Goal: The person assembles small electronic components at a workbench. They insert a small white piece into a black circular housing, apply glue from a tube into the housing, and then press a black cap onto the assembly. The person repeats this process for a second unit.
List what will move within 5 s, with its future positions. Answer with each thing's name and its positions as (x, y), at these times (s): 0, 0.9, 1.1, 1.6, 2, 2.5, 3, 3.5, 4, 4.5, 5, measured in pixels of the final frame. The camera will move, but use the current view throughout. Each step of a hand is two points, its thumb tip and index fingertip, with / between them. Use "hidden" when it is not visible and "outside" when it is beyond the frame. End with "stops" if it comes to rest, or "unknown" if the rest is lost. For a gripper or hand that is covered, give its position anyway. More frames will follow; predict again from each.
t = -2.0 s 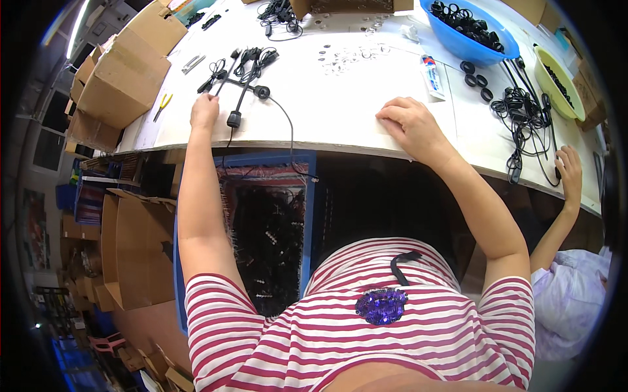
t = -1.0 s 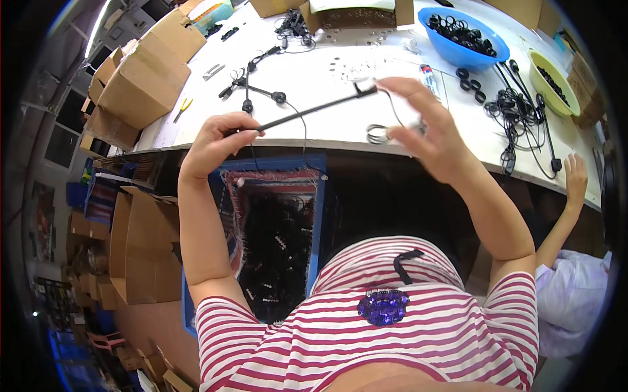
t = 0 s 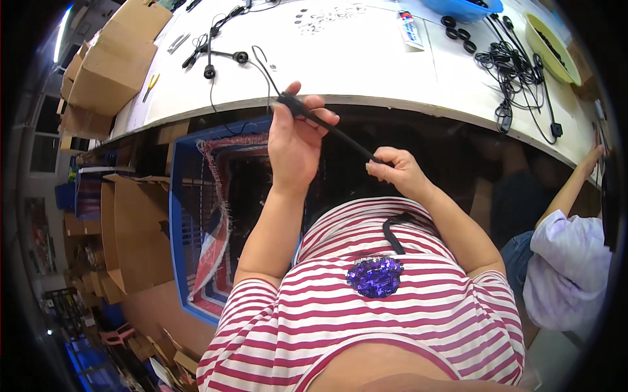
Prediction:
black gooseneck lamp with round housing: (332, 130) (287, 118) (323, 132) (380, 159) (384, 161) (389, 165) (397, 169) (399, 168) hidden hidden hidden
left hand: (270, 108)/(298, 87) (271, 115)/(288, 85) (351, 135)/(360, 119) (337, 145)/(339, 129) (343, 150)/(343, 150) (353, 145)/(348, 145) (359, 146)/(356, 147) (359, 150)/(356, 150) (348, 133)/(355, 136) (358, 150)/(356, 151) (355, 135)/(356, 140)
right hand: (369, 167)/(371, 170) (377, 163)/(375, 146) (354, 151)/(345, 132) (363, 140)/(364, 144) (368, 151)/(371, 149) (374, 152)/(375, 161) (377, 149)/(378, 154) (373, 148)/(374, 154) (373, 140)/(367, 136) (375, 147)/(371, 144) (376, 146)/(373, 137)

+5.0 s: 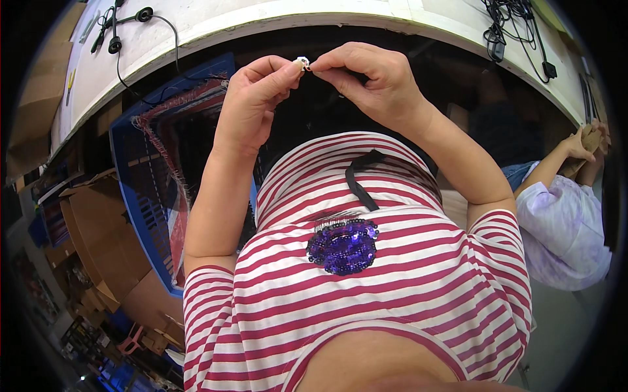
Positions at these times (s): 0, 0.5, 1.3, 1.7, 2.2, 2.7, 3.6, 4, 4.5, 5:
black gooseneck lamp with round housing: hidden (314, 92) (279, 85) (247, 78) (271, 93) (288, 101) (282, 104) (288, 100) (296, 89) (315, 107)
white glue tube: hidden hidden outside outside (324, 104) (340, 126) (333, 136) (334, 47) (358, 50) (359, 65)
left hand: (294, 65)/(297, 72) (299, 77)/(290, 57) (310, 91)/(297, 79) (284, 69)/(277, 62) (315, 93)/(312, 77) (331, 108)/(327, 94) (319, 114)/(312, 101) (330, 103)/(320, 86) (342, 98)/(335, 90) (353, 112)/(341, 113)
right hand: (326, 75)/(320, 65) (311, 66)/(307, 61) outside outside (315, 87)/(327, 79) (325, 101)/(335, 103) (314, 102)/(336, 108) (332, 23)/(343, 30) (341, 87)/(336, 69) (353, 70)/(347, 67)

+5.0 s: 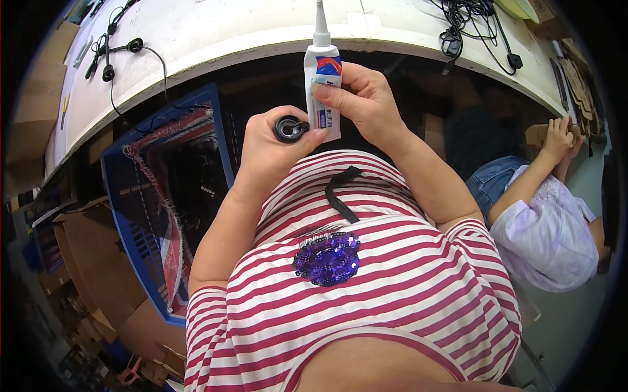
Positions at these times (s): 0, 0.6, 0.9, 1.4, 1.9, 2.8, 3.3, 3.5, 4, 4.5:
black gooseneck lamp with round housing: (289, 128) (267, 106) (269, 103) (270, 107) (273, 113) (257, 111) (265, 116) (266, 115) stops
white glue tube: (324, 86) (309, 102) (310, 107) (319, 125) (321, 132) (375, 123) (352, 122) (349, 122) (347, 131) (341, 128)
left hand: (323, 130)/(313, 132) (304, 108)/(298, 92) (302, 105)/(298, 92) (306, 111)/(301, 95) (309, 120)/(305, 107) (268, 108)/(276, 113) (292, 119)/(280, 115) (287, 117)/(279, 111) (291, 123)/(285, 113) (292, 121)/(285, 110)
right hand: (318, 91)/(313, 90) (311, 89)/(312, 93) (309, 94)/(314, 101) (306, 102)/(320, 101) (305, 108)/(317, 110) (356, 78)/(353, 111) (333, 84)/(351, 125) (325, 90)/(341, 127) (315, 95)/(319, 129) (309, 96)/(301, 121)

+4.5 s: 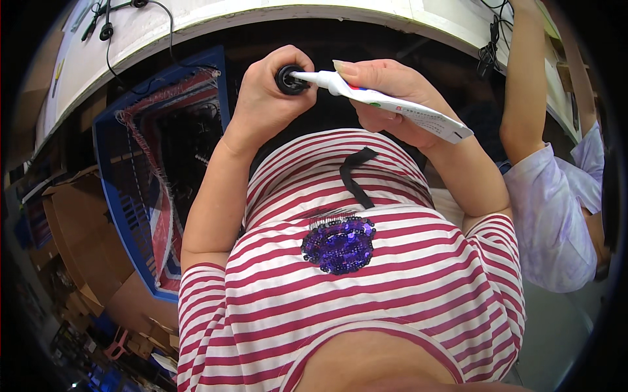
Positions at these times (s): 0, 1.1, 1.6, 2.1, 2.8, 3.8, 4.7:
black gooseneck lamp with round housing: (290, 79) (293, 80) (284, 60) (297, 58) (258, 33) (282, 56) (234, 44)
white glue tube: (394, 105) (383, 109) (399, 93) outside outside stops
left hand: (314, 90)/(307, 78) (314, 90)/(308, 80) (326, 77)/(310, 66) (313, 78)/(316, 35) (277, 53)/(258, 9) (312, 63)/(289, 8) (239, 47)/(245, 19)
right hand: (345, 65)/(330, 91) (338, 80)/(335, 100) (360, 64)/(352, 86) outside (330, 83)/(323, 74) (315, 121)/(308, 119) (310, 63)/(312, 65)

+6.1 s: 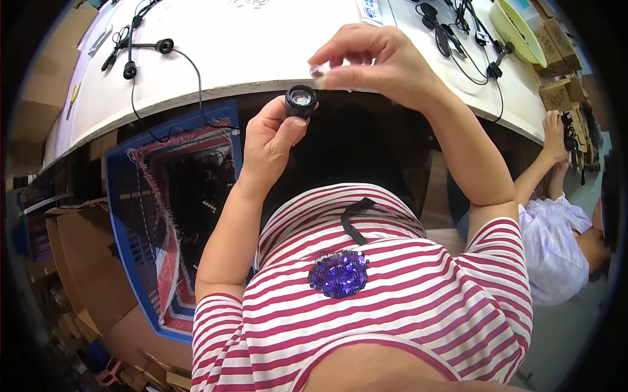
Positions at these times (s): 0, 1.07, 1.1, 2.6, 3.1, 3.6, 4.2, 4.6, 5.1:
black gooseneck lamp with round housing: (300, 102) (303, 107) (302, 106) (330, 135) (331, 133) (331, 134) (332, 133) (332, 136) (335, 137)
black ring cap: hidden outside outside (343, 151) (344, 143) stops
small clear lens: (318, 72) (305, 100) (303, 100) hidden hidden hidden hidden hidden hidden
left hand: (302, 116)/(313, 105) (306, 114)/(316, 104) (304, 114)/(313, 104) (336, 152)/(339, 134) (339, 149)/(340, 134) (340, 148)/(340, 135) (339, 149)/(341, 134) (342, 151)/(342, 137) (344, 153)/(344, 139)
right hand: (326, 82)/(318, 67) outside outside (357, 144)/(342, 115) (357, 144)/(346, 112) (355, 145)/(343, 112) (358, 143)/(344, 107) (359, 146)/(341, 112) (359, 152)/(350, 115)

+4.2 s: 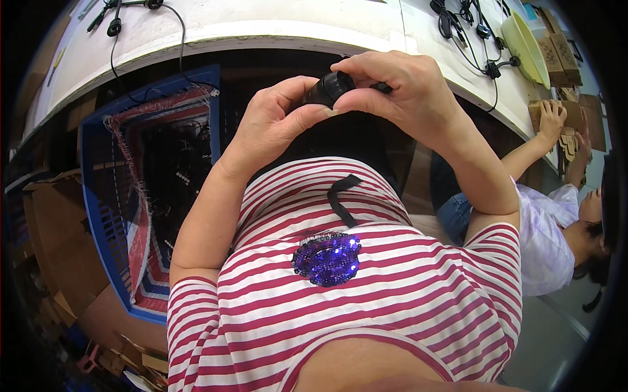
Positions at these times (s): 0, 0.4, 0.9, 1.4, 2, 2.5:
black gooseneck lamp with round housing: (321, 93) (321, 96) (324, 98) (322, 103) (337, 102) (248, 39)
black ring cap: (339, 86) (337, 92) (341, 93) (339, 97) (358, 96) (226, 12)
left hand: (327, 112)/(330, 97) (330, 113)/(331, 100) (331, 116)/(333, 103) (317, 123)/(320, 107) (335, 118)/(332, 102) (244, 39)/(276, 30)
right hand: (349, 106)/(339, 66) (350, 110)/(334, 70) (349, 116)/(344, 75) (342, 130)/(347, 80) (365, 115)/(366, 82) (315, 124)/(308, 100)

